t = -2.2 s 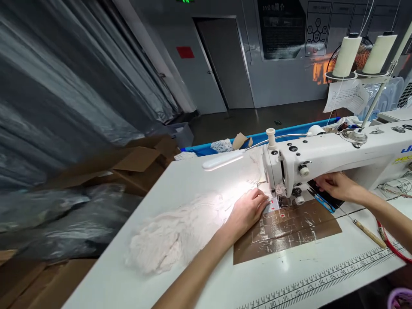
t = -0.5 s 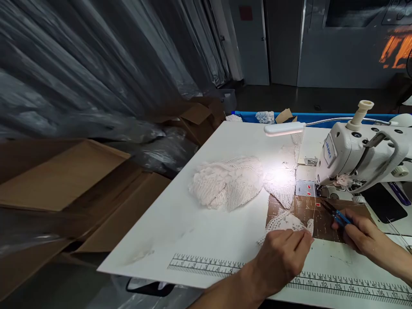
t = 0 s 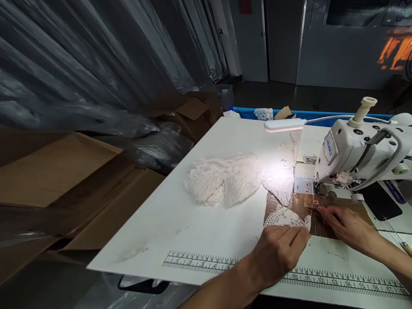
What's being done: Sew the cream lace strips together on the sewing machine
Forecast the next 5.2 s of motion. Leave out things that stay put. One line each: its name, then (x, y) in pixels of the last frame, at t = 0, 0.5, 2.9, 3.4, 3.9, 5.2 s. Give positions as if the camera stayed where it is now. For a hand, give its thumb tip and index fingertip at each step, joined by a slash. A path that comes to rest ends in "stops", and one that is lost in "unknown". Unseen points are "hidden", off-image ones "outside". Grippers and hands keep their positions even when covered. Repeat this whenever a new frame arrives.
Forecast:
blue thread snips: (328, 214) (318, 221) (369, 221) stops
cream lace piece: (286, 222) (295, 246) (297, 254) stops
cream lace piece: (279, 183) (279, 183) (279, 183) (279, 183) (304, 189) (303, 182)
left hand: (305, 231)/(306, 235) (313, 270)/(319, 259) (302, 179)/(304, 181) (296, 162)/(297, 162) (303, 192)/(299, 198) (312, 185)/(307, 187)
right hand: (318, 205)/(329, 227) (309, 213)/(323, 232) unknown

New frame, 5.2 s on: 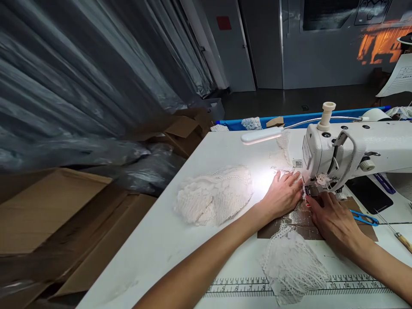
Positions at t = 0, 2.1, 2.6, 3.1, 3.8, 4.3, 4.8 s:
cream lace piece: (292, 264) (292, 264) (297, 234) (296, 224) (294, 219) (289, 224) (287, 224)
cream lace piece: (293, 186) (293, 178) stops
left hand: (302, 189)/(298, 190) (298, 202)/(297, 202) (301, 238)/(308, 222) (313, 224)/(304, 221) (298, 207)/(298, 205) (305, 209)/(298, 198) (306, 216)/(302, 201)

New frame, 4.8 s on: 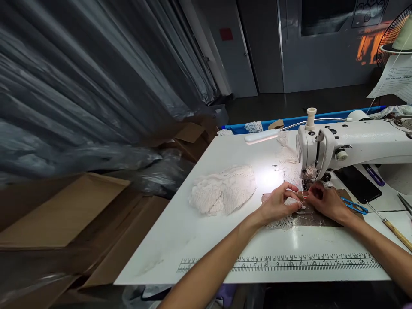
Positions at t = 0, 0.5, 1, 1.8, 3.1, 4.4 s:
cream lace piece: (285, 214) (285, 214) (288, 213) (294, 208) (278, 249) (304, 237)
left hand: (301, 205)/(297, 193) (301, 205)/(298, 193) (302, 205)/(299, 193) (304, 217)/(303, 200) (291, 229)/(287, 241) (297, 225)/(304, 224)
right hand: (307, 195)/(311, 199) (302, 203)/(304, 208) (304, 199)/(309, 202) (309, 200)/(307, 204) (336, 224)/(337, 234) (310, 228)/(304, 225)

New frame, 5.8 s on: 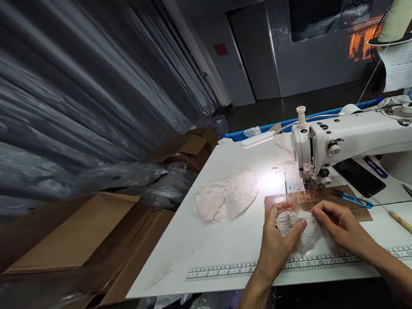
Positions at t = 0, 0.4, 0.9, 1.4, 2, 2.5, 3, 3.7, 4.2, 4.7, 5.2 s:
cream lace piece: (301, 229) (299, 232) (304, 240) (300, 257) (303, 236) (298, 227) (300, 231) (300, 234) (303, 239) (298, 238) (301, 242)
left hand: (303, 220)/(290, 208) (305, 223)/(294, 208) (310, 233)/(307, 221) (300, 243)/(291, 251) (305, 217)/(298, 225) (296, 209)/(296, 219) (297, 214)/(293, 221) (309, 229)/(303, 220) (292, 232)/(298, 240) (297, 229)/(300, 235) (294, 238)/(308, 238)
right hand: (312, 209)/(313, 223) (315, 221)/(307, 221) (314, 215)/(316, 223) (328, 238)/(330, 250) (305, 227)/(310, 233) (307, 212)/(317, 227) (309, 222)/(313, 234) (306, 223)/(309, 229) (315, 228)/(311, 231) (311, 229)/(304, 229) (313, 225)/(314, 236)

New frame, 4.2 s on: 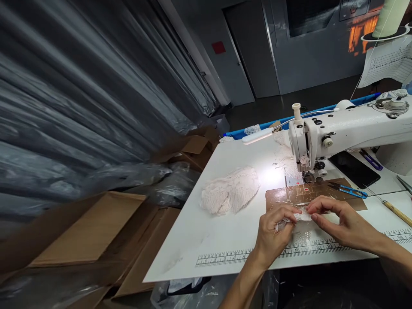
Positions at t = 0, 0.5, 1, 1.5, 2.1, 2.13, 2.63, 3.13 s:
cream lace piece: (300, 226) (296, 225) (298, 228) (294, 229) (301, 240) (301, 241) (264, 207) (292, 230)
left hand: (290, 220)/(296, 227) (295, 217)/(297, 223) (292, 225)/(304, 224) (305, 226)/(303, 226) (301, 223)/(301, 227) (302, 223)/(301, 228) (268, 205)/(261, 209) (296, 212)/(288, 195)
right hand: (311, 215)/(307, 219) (307, 216)/(301, 217) (309, 212)/(310, 223) (305, 209)/(306, 221) (318, 206)/(317, 218) (316, 207)/(315, 218) (332, 227)/(332, 231) (293, 219)/(293, 219)

